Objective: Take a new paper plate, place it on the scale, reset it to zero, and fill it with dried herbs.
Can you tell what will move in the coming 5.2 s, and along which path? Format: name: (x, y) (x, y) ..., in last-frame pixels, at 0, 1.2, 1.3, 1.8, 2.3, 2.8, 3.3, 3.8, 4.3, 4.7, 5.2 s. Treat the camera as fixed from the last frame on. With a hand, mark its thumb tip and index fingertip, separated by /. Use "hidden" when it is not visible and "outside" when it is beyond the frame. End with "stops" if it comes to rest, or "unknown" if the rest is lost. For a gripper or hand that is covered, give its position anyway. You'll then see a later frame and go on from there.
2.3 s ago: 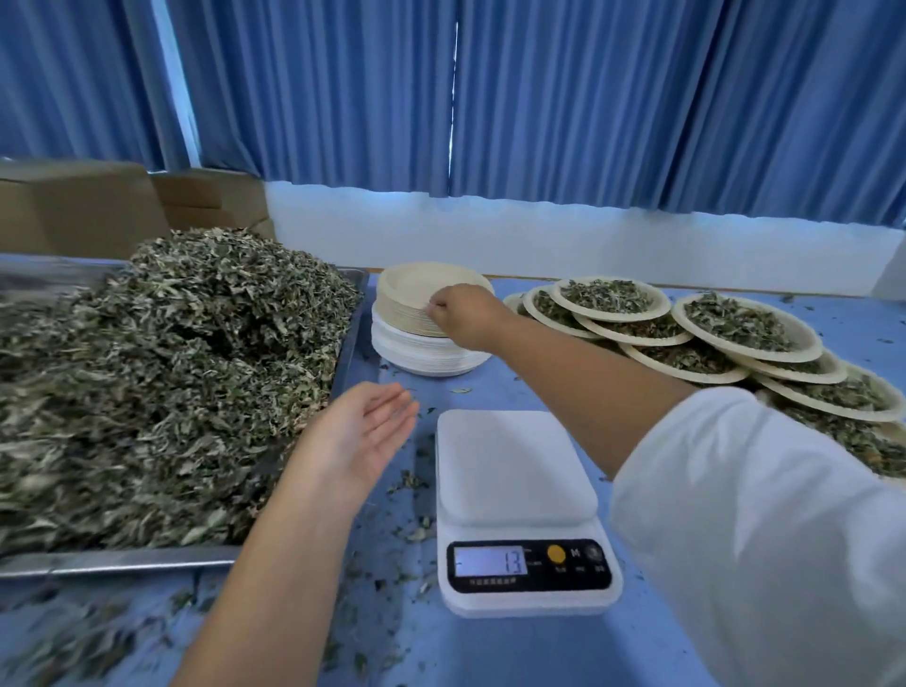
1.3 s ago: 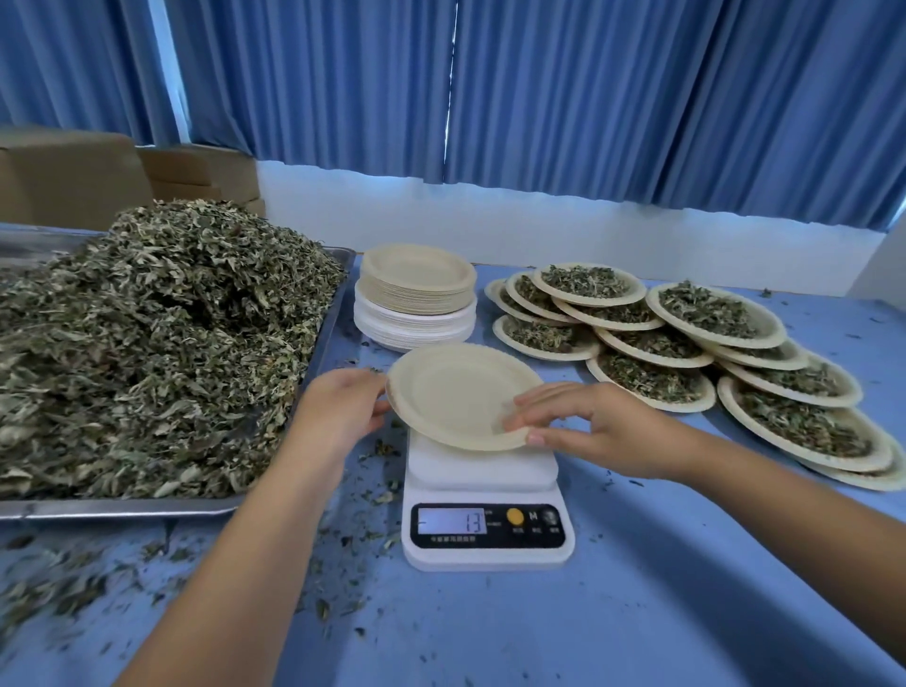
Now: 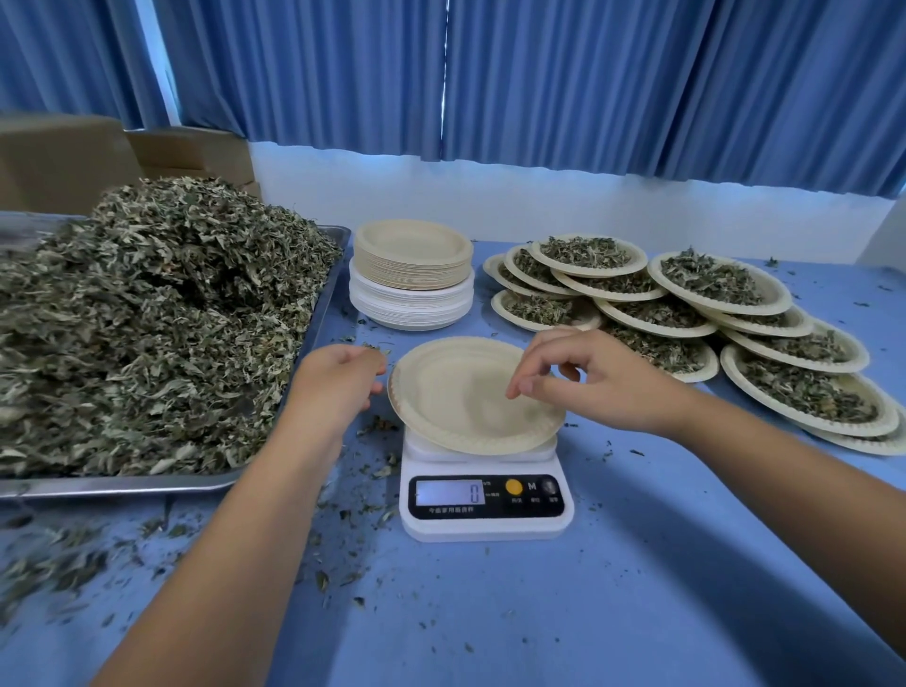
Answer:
bunch of dried herbs: hidden hidden hidden hidden (218, 366) (195, 324) (225, 272) (424, 304) (466, 383) (472, 402) (472, 402)
right hand: (519, 386)/(511, 400) (250, 386)/(223, 317) (254, 388)/(224, 325) (233, 391)/(198, 337) (218, 375)/(197, 345) (201, 327)/(206, 309) (226, 294)/(236, 272) (430, 321)/(430, 298) (470, 399)/(458, 369) (461, 368)/(452, 360) (452, 382)/(444, 364)

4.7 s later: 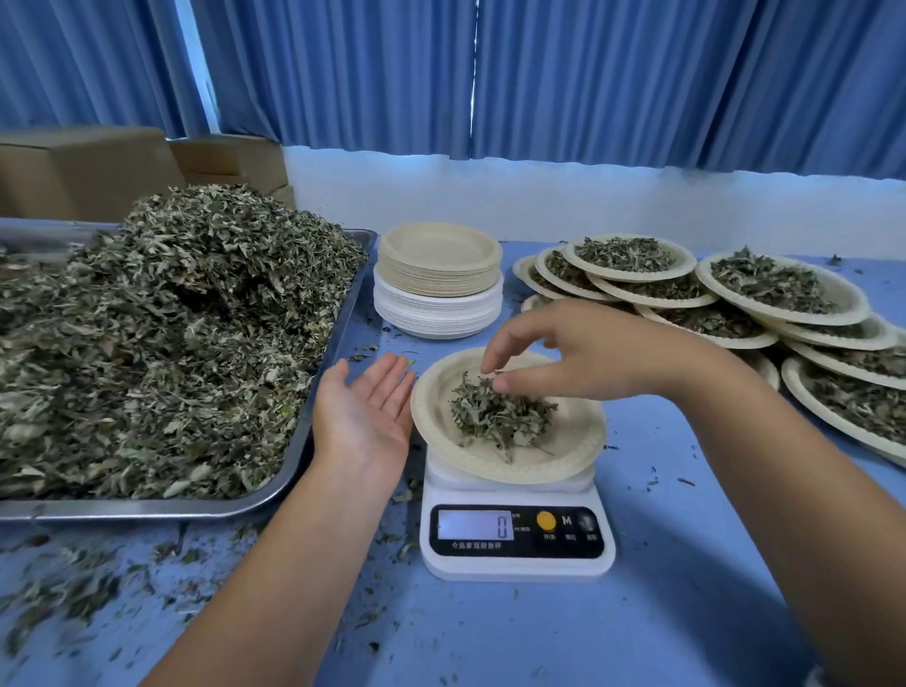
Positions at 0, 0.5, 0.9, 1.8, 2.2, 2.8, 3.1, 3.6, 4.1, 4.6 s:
pinch of dried herbs: hidden hidden hidden (250, 447) (237, 387) (466, 340) (504, 382) hidden hidden hidden
left hand: (350, 358)/(402, 354) (352, 359)/(403, 357) (354, 358)/(400, 357) (358, 379)/(386, 352) (342, 363)/(378, 347) (349, 368)/(396, 356) (352, 371)/(400, 360) (354, 370)/(401, 362) (355, 374)/(397, 358) (362, 374)/(374, 354)
right hand: (489, 388)/(478, 378) (478, 403)/(470, 382) (398, 342)/(387, 343) (264, 445)/(237, 446) (243, 381)/(229, 377) (470, 344)/(467, 339) (507, 381)/(497, 373) (470, 365)/(469, 374) (277, 391)/(263, 376) (281, 406)/(263, 390)

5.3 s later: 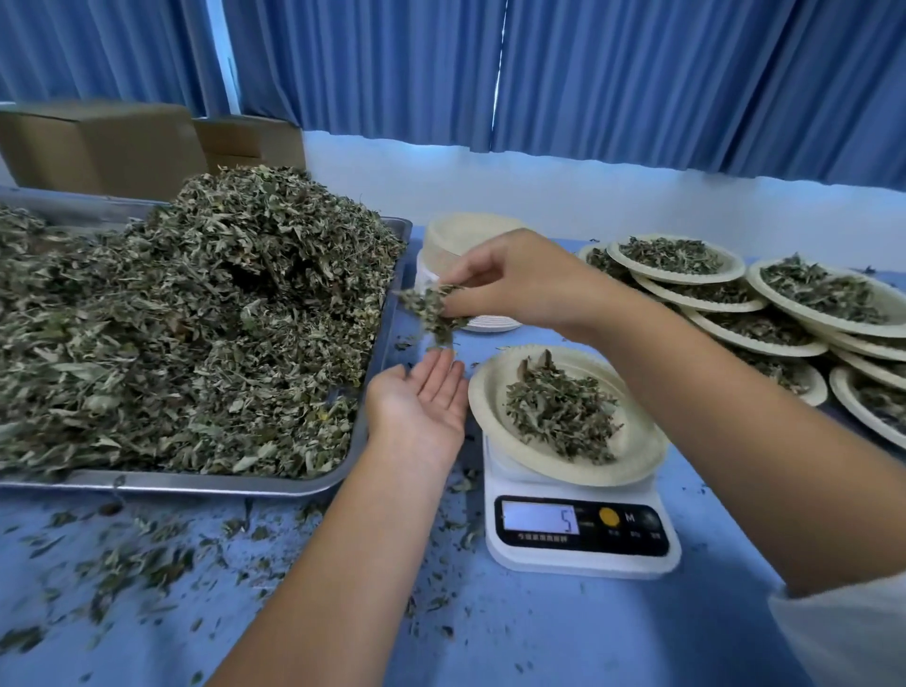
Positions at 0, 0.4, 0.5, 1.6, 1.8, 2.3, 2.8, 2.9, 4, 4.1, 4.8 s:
pinch of dried herbs: (430, 309) (544, 369) (549, 374) (584, 359) (578, 349) (493, 334) (572, 371) hidden hidden hidden hidden
left hand: (406, 365)/(450, 351) (409, 366)/(454, 353) (411, 366)/(455, 352) (412, 366)/(456, 358) (413, 368)/(456, 358) (412, 365)/(456, 355) (415, 370)/(458, 360) (416, 371)/(458, 361) (447, 361)/(467, 357) (448, 361)/(468, 357) (481, 373)/(491, 372)
right hand: (439, 310)/(433, 301) (550, 367)/(539, 363) (547, 381)/(534, 374) (581, 348)/(572, 339) (574, 341)/(570, 330) (489, 326)/(481, 314) (570, 369)/(558, 360) (574, 354)/(563, 344) (573, 358)/(563, 359) (575, 355)/(566, 358) (621, 376)/(618, 368)

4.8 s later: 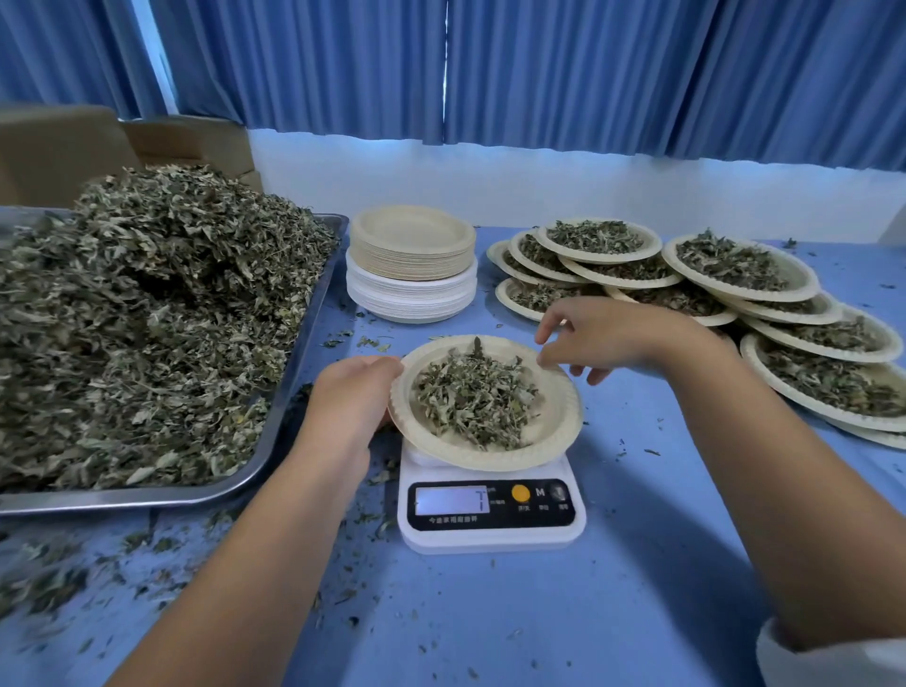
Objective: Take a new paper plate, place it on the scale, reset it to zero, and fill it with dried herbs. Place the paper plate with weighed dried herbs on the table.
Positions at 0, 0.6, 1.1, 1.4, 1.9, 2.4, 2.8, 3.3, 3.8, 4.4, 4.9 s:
beige paper plate: (486, 402) (650, 403) (723, 438) (725, 437) (715, 430) stops
beige paper plate: (412, 231) (412, 231) (412, 231) (412, 231) (412, 231) (412, 231) (404, 225) (398, 207) (448, 263) (494, 387) (479, 401)
left hand: (400, 364)/(409, 361) (549, 371)/(555, 379) (605, 408)/(607, 423) (614, 401)/(599, 409) (600, 364)/(592, 376) (434, 328)/(456, 334) (374, 312)/(392, 322) (391, 312)/(410, 321) (341, 268)/(367, 294) (404, 323)/(399, 348) (395, 343)/(385, 363)
right hand: (538, 356)/(537, 349) (670, 357)/(654, 362) (732, 387)/(715, 384) (729, 387)/(726, 385) (630, 343)/(629, 356) (452, 314)/(449, 310) (397, 247)/(411, 267) (414, 224)/(418, 237) (485, 317)/(466, 303) (554, 441)/(532, 421) (538, 456)/(516, 431)

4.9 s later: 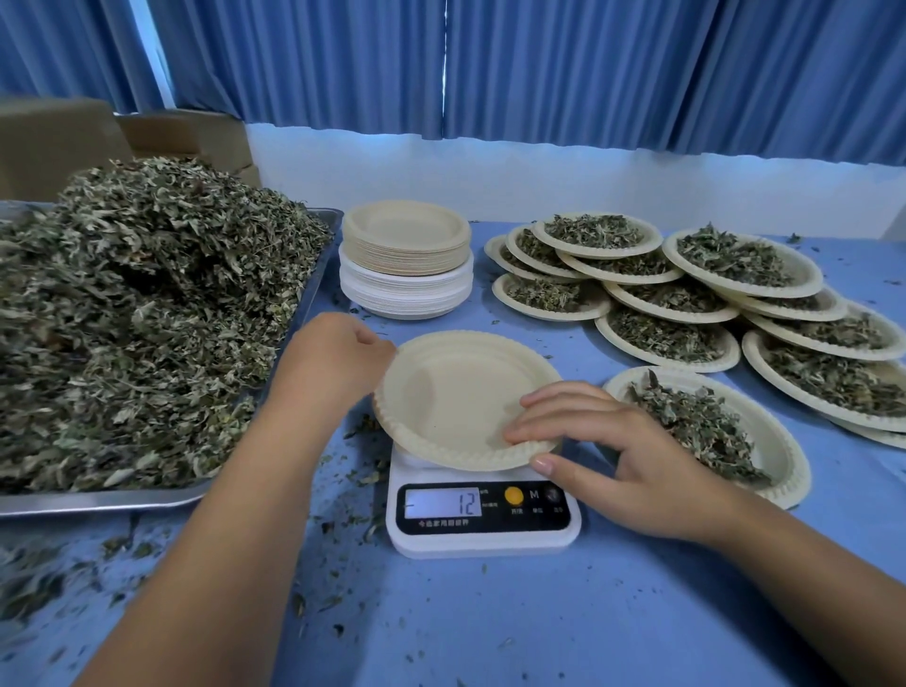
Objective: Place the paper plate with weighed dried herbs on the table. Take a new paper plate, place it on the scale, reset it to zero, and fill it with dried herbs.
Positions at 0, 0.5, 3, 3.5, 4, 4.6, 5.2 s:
bunch of dried herbs: hidden hidden (176, 273) (283, 237) (461, 336) (476, 379) (468, 395)
left hand: (386, 340)/(375, 361) (367, 327)/(363, 356) unknown
right hand: (531, 457)/(508, 431) (548, 421)/(527, 416) (173, 288)/(179, 277) (283, 245)/(282, 236) (454, 342)/(455, 327) (454, 355)/(451, 357) (453, 381)/(451, 382)

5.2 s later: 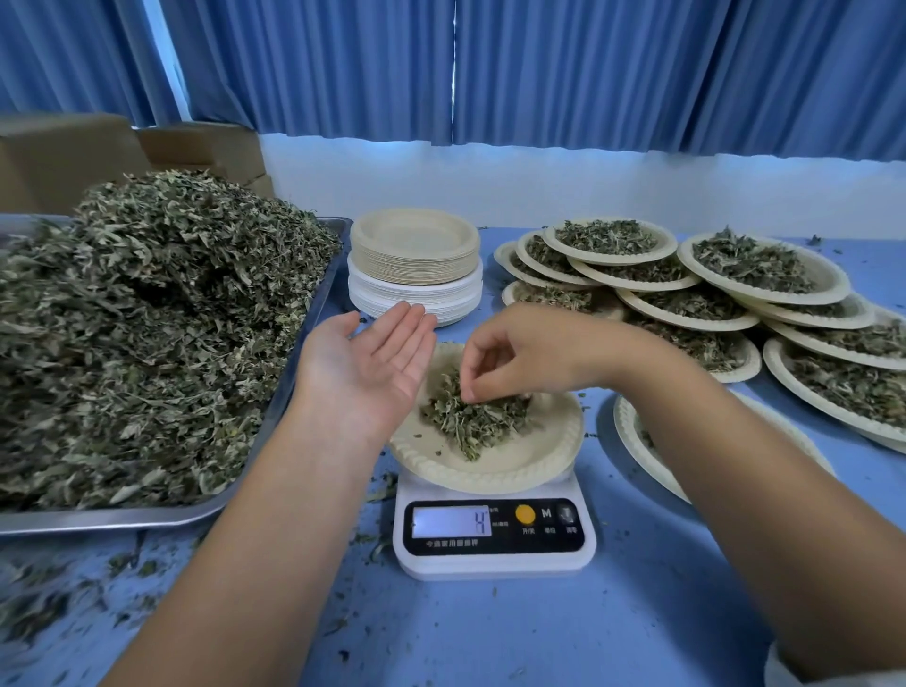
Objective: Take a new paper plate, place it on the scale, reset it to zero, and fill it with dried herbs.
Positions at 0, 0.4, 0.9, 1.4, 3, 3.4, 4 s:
bunch of dried herbs: hidden hidden hidden hidden hidden (149, 365) (327, 264)
left hand: (370, 308)/(424, 306) (371, 309)/(424, 306) (357, 306)/(409, 300) (355, 307)/(406, 301) unknown
right hand: (461, 395)/(459, 395) (456, 358)/(456, 360) (474, 326)/(474, 333) (481, 320)/(471, 325) (116, 427)/(96, 383) (136, 371)/(127, 362) (317, 259)/(302, 247)

